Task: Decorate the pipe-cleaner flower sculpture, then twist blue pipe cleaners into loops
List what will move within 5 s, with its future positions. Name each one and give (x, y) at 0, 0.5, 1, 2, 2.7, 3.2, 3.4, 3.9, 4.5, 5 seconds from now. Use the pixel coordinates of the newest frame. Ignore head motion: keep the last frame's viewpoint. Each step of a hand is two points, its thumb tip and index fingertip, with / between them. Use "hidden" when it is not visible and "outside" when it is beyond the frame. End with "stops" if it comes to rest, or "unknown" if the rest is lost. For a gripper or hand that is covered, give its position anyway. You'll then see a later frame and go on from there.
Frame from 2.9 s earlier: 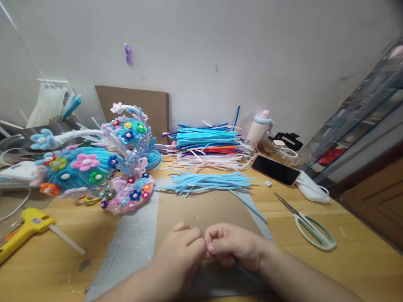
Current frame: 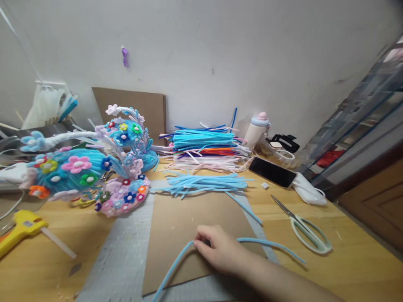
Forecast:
light blue pipe cleaner: (196, 242) (197, 243) (198, 236) (200, 246) (204, 265) (194, 234) (161, 251) (160, 262) (165, 254) (165, 260)
light blue pipe cleaner: (245, 208) (245, 208) (245, 208) (245, 208) (245, 208) (245, 208) (223, 194) (230, 196) (310, 177) (225, 260)
right hand: (196, 244)/(198, 249) (196, 244)/(198, 248) (199, 236)/(200, 241) (203, 249)/(203, 247) (204, 244)/(194, 247) outside (225, 204)/(217, 197) (228, 198)/(222, 199) (305, 173)/(305, 158) (198, 223)/(195, 226)

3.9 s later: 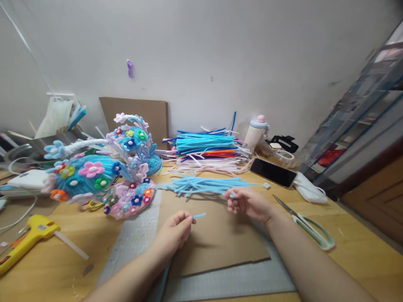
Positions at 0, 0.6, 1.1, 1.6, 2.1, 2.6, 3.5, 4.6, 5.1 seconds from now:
light blue pipe cleaner: (170, 260) (175, 253) (175, 258) (180, 256) (181, 264) (176, 279) (192, 242) (164, 289) (163, 289)
light blue pipe cleaner: (234, 196) (306, 175) (232, 254) (202, 217) (202, 218) (208, 231) (249, 265) (240, 260) (235, 268)
left hand: (195, 216)/(193, 225) (195, 217)/(197, 225) (196, 216)/(196, 226) (199, 218)/(194, 220) (201, 218)/(196, 220) (201, 221)/(198, 223) (199, 244)/(212, 237) (200, 237)/(198, 243) (199, 243)/(200, 249)
right hand: (231, 198)/(226, 199) (300, 172)/(300, 158) (204, 223)/(202, 226) (200, 218)/(199, 219) (198, 218)/(202, 225) (200, 216)/(204, 226) (204, 241)/(210, 244) stops

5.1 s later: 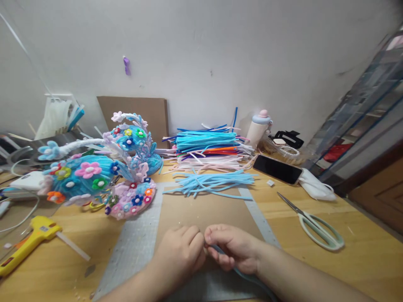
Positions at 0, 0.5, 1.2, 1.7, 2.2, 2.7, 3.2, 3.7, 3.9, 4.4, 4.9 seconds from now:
light blue pipe cleaner: (163, 290) (162, 291) hidden hidden (191, 240) (195, 242) hidden hidden hidden hidden hidden
light blue pipe cleaner: (238, 271) (255, 239) (236, 273) (258, 247) (250, 224) (235, 264) (233, 263) (261, 229) (209, 244) (209, 241) (244, 273)
left hand: (200, 243)/(201, 248) (196, 254)/(202, 259) (198, 242)/(200, 245) (195, 244)/(197, 249) (193, 246)/(196, 249) (196, 244)/(202, 247) (198, 248)/(202, 251) (201, 248)/(202, 250) (199, 246)/(201, 251) (203, 244)/(204, 250) (202, 244)/(201, 248)
right hand: (207, 241)/(209, 243) (211, 255)/(211, 263) (210, 240)/(209, 246) (205, 245)/(215, 254) (206, 235)/(208, 248) (209, 242)/(207, 248) (208, 245)/(207, 244) (211, 250)/(213, 254) (211, 248)/(209, 249) (214, 243)/(212, 241) (215, 246)/(219, 245)

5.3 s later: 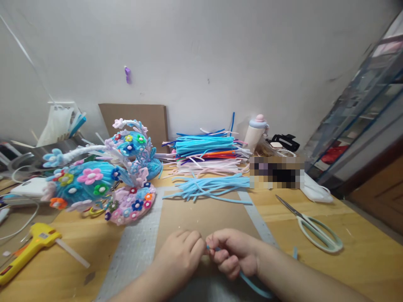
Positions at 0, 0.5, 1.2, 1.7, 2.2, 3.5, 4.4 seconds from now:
light blue pipe cleaner: (246, 279) (242, 274) (241, 269) (240, 268) (241, 221) (180, 269) (172, 265)
left hand: (200, 249)/(202, 253) (206, 241)/(201, 255) (200, 243)/(200, 249) (206, 245)/(202, 255) (205, 249)/(198, 251) (194, 219)/(194, 227) (184, 212)/(184, 206)
right hand: (215, 249)/(222, 250) (209, 247)/(212, 244) (209, 245)/(211, 244) (208, 247)/(212, 244) (210, 255)/(213, 258) (209, 236)/(196, 230) (210, 213)/(211, 221)

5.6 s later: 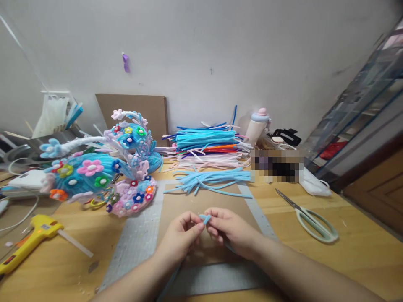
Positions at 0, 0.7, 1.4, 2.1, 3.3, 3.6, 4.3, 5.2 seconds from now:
light blue pipe cleaner: (173, 277) (204, 219) (202, 219) (205, 223) (202, 231) hidden hidden (197, 240)
light blue pipe cleaner: (228, 246) (239, 256) (209, 220) (223, 237) (217, 239) (233, 243) (242, 258) (272, 230)
left hand: (206, 222)/(200, 227) (206, 222)/(203, 221) (206, 220)/(203, 220) (202, 229)/(208, 232) (199, 234)/(200, 236) (203, 235)/(209, 234) (201, 235)/(204, 238) (202, 240)/(203, 244)
right hand: (206, 218)/(207, 224) (210, 224)/(212, 226) (205, 218)/(208, 225) (206, 217)/(211, 228) (207, 232)/(210, 235) (212, 234)/(214, 236) (211, 233)/(213, 238) (212, 240)/(215, 243)

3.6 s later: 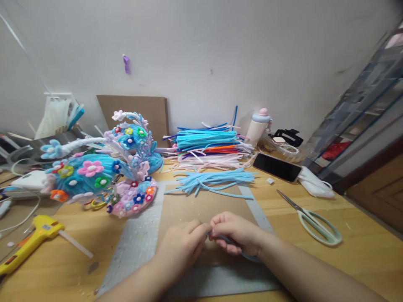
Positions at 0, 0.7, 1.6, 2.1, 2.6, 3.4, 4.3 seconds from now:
light blue pipe cleaner: hidden hidden (197, 241) (183, 259) (165, 280) hidden hidden
light blue pipe cleaner: (233, 245) (242, 261) (273, 232) (240, 263) (271, 230) (232, 258) (240, 266)
left hand: (203, 236)/(209, 236) (201, 237)/(204, 239) (202, 242)/(203, 246) (199, 238)/(201, 243) (199, 244)/(201, 248) (202, 242)/(204, 247) (203, 243)/(204, 247)
right hand: (212, 235)/(214, 238) (211, 234)/(213, 240) (212, 241)/(215, 244) (211, 236)/(212, 239) (210, 249)/(216, 252) (212, 239)/(212, 249) (211, 240)/(213, 244)

